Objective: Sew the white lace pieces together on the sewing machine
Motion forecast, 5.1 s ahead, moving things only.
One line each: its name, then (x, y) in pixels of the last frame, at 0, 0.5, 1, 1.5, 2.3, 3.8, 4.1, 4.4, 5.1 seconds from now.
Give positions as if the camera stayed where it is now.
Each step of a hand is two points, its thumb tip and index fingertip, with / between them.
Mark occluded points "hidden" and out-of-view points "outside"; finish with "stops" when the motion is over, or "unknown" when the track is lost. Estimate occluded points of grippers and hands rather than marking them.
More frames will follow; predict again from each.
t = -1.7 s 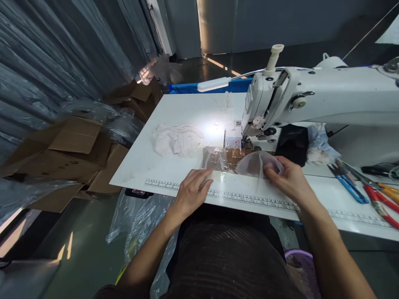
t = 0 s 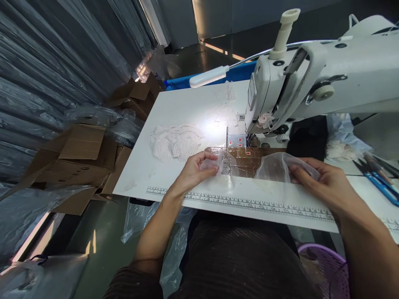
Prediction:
sheer mesh piece with centre seam: (284, 169) (283, 168) (300, 176) (294, 173) (286, 172) hidden hidden hidden hidden
sheer mesh piece: (222, 164) (216, 162) (218, 160) (218, 161) (238, 170) (348, 193) (337, 190) (337, 191) (350, 203)
bunch of white sheer fabric: (343, 134) (343, 134) (343, 134) (343, 134) (313, 145) (317, 170) (311, 173) (321, 177) (330, 196)
left hand: (220, 170)/(218, 162) (221, 172)/(217, 161) (251, 169)/(254, 158) (254, 185)/(252, 165) (238, 166)/(236, 166) (320, 188)/(331, 188) (306, 184)/(309, 191) (316, 193)/(315, 208) (314, 184)/(312, 189)
right hand: (288, 169)/(285, 165) (289, 169)/(284, 164) (304, 166)/(298, 172) (305, 171)/(304, 158) (328, 152)/(318, 147) (340, 188)/(314, 167) (323, 191)/(309, 172) (314, 187)/(316, 183) (305, 202)/(310, 190)

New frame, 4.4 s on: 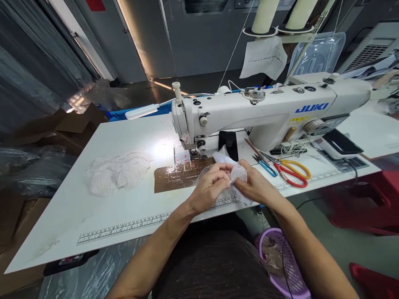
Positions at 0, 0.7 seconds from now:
bunch of white sheer fabric: (231, 170) (234, 181)
left hand: (227, 182)/(229, 192) (224, 176)/(224, 179)
right hand: (232, 179)/(233, 176) (223, 190)/(228, 182)

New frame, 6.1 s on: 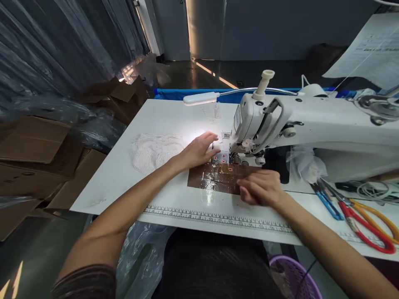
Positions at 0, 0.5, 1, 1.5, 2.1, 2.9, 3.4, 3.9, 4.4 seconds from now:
left hand: (219, 153)/(220, 145) (218, 171)/(214, 170) (232, 149)/(233, 149) (223, 157)/(220, 160) (228, 158)/(230, 157) (221, 153)/(221, 157) unknown
right hand: (242, 190)/(241, 190) (249, 169)/(257, 181) (246, 170)/(250, 180) stops

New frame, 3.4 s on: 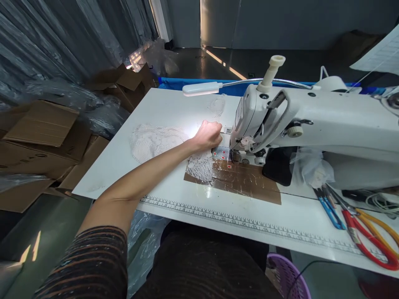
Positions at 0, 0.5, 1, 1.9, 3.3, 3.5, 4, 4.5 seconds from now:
white lace piece: (200, 168) (200, 165) (204, 165) (218, 159) (220, 156) (220, 156) (218, 155) (214, 143)

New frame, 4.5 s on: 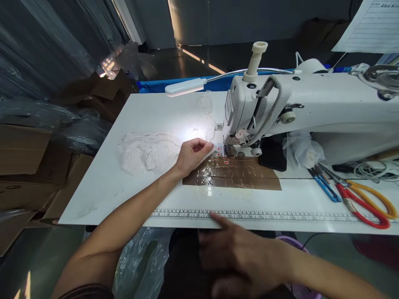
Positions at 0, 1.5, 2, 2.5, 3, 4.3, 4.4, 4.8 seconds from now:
white lace piece: (208, 141) (211, 161) (211, 162) (208, 164) (210, 163) (211, 153) (211, 153) (210, 147)
right hand: (217, 267)/(205, 257) (236, 179)/(224, 170) (241, 178)/(228, 170) (241, 178)/(227, 170) (240, 178)/(227, 170) (232, 168)/(225, 158) (231, 167)/(225, 158) (236, 169)/(228, 160)

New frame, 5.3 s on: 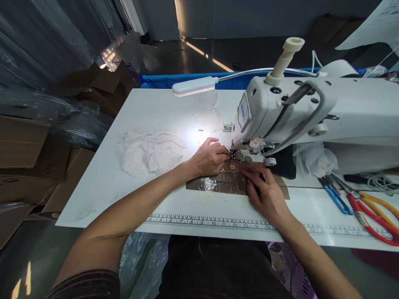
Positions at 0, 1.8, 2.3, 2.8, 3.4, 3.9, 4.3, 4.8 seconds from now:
white lace piece: hidden (159, 154) (169, 158) (227, 184) (223, 186) (220, 201) (213, 176) (224, 177)
left hand: (222, 159)/(229, 162) (136, 144)/(139, 143) (186, 174)/(187, 172) (213, 174)/(211, 162) (231, 174)/(231, 175) (226, 171)/(228, 171) (226, 146)/(228, 148) (223, 183)/(222, 182)

